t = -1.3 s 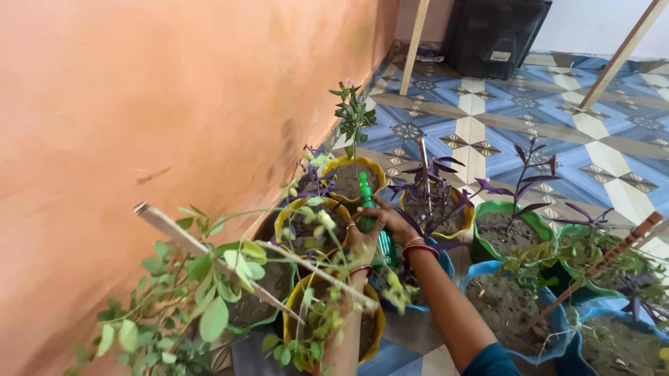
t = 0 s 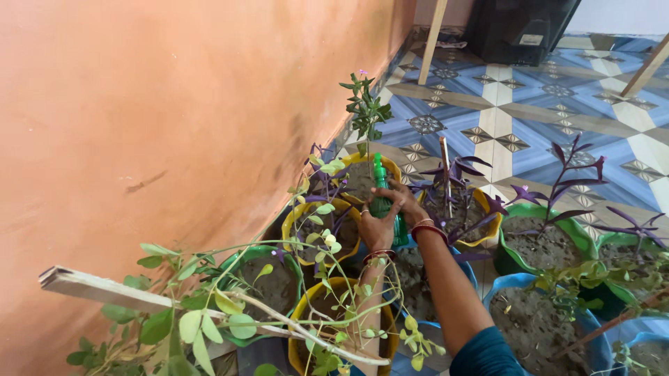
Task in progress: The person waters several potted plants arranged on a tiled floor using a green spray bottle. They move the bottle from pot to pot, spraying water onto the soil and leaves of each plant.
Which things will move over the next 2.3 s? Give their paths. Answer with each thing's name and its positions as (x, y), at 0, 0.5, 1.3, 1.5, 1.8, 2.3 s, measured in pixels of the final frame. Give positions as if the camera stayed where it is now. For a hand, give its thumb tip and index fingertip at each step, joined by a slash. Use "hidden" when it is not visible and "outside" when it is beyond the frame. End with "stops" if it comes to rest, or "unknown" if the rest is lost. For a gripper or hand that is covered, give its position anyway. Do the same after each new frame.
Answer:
green spray bottle: (387, 207) (390, 208) (402, 267) (410, 293) (414, 321) outside
left hand: (402, 201)/(371, 200) (406, 205)/(373, 203) (422, 270)/(383, 261) (427, 298)/(377, 281) (429, 329)/(389, 308) outside/(379, 356)
right hand: (377, 191)/(379, 185) (379, 194)/(384, 188) (387, 251)/(389, 235) (397, 275)/(400, 252) (396, 302)/(401, 279) (387, 356)/(384, 338)

